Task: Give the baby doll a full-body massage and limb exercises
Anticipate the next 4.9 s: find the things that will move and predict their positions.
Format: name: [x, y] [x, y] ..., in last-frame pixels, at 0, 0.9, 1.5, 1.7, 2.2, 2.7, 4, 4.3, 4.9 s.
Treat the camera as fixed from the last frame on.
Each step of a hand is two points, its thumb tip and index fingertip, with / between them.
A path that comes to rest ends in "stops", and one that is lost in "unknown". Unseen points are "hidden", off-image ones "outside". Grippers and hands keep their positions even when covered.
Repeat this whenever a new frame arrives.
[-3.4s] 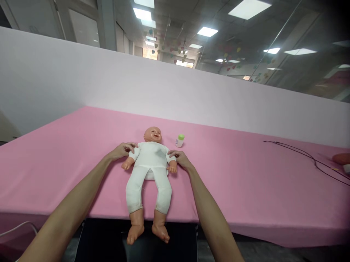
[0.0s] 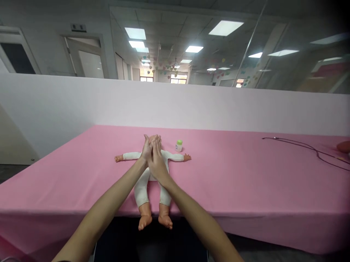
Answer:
left hand: [145, 133]/[161, 134] [152, 162]/[146, 155] [150, 161]/[145, 156] [157, 158]/[154, 153] [155, 163]/[151, 156] [152, 161]/[147, 156] [147, 227]/[148, 213] [135, 215]/[141, 208] [142, 161]/[144, 159]
right hand: [150, 148]/[155, 136] [155, 163]/[158, 155] [157, 162]/[162, 155] [154, 160]/[154, 152] [154, 164]/[155, 156] [157, 164]/[160, 156] [184, 152]/[186, 155] [184, 150]/[185, 156] [167, 149]/[167, 155]

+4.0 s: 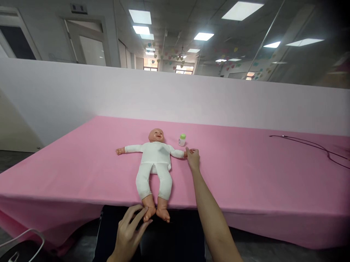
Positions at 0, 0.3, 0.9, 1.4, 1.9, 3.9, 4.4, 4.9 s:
left hand: [148, 220]/[150, 207] [136, 209]/[143, 202] [145, 155]/[146, 154] [128, 198]/[130, 191] [142, 168]/[143, 162] [139, 192]/[139, 186] [145, 159]/[146, 158] [132, 203]/[133, 196]
right hand: [188, 148]/[190, 150] [188, 146]/[188, 152] [170, 144]/[170, 150] [187, 140]/[185, 144] [179, 141]/[178, 148] [191, 143]/[188, 149] [170, 145]/[169, 150] [192, 143]/[191, 149]

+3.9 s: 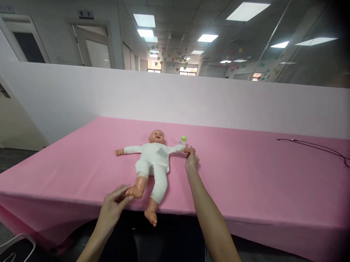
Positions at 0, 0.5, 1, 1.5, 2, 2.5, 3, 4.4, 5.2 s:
left hand: [135, 195]/[135, 188] [143, 161]/[144, 159] [128, 206]/[129, 198] [148, 160]/[147, 155] [124, 212]/[126, 204] [145, 161]/[145, 158] [130, 196]/[132, 189] [146, 166]/[146, 162] [148, 160]/[150, 159]
right hand: [191, 145]/[188, 151] [169, 147]/[169, 152] [193, 145]/[192, 151] [169, 149]/[169, 154] [189, 143]/[189, 147] [175, 146]/[174, 148] [185, 143]/[183, 146] [177, 145]/[175, 147] [168, 151]/[168, 155]

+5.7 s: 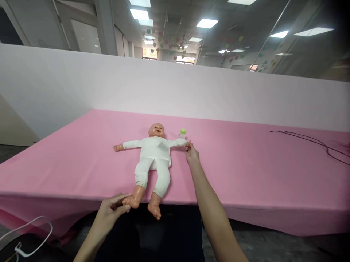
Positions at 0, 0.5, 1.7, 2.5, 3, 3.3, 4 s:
left hand: [130, 205]/[132, 196] [129, 206]/[130, 202] [139, 133]/[137, 134] [126, 132]/[126, 134] [155, 142]/[153, 142] [136, 133]/[135, 136] [152, 142]/[152, 140]
right hand: [189, 141]/[189, 143] [190, 143]/[194, 140] [180, 186]/[178, 177] [174, 206]/[174, 192] [158, 162]/[159, 154] [173, 197]/[173, 183] [161, 161]/[161, 154]

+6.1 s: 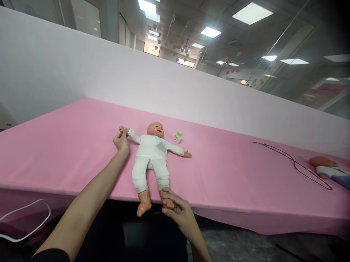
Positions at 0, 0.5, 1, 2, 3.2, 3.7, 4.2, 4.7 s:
left hand: [127, 128]/[128, 133] [148, 139]/[147, 139] [131, 129]/[132, 133] [137, 131]/[136, 134] [152, 143]/[151, 141] [129, 129]/[130, 134] [151, 141]/[150, 140] [125, 131]/[122, 129]
right hand: [163, 209]/[163, 193] [157, 158]/[157, 151] [163, 203]/[162, 188] [166, 194]/[165, 181] [155, 163]/[157, 154] [166, 213]/[165, 198] [158, 160]/[158, 153] [165, 225]/[164, 200]

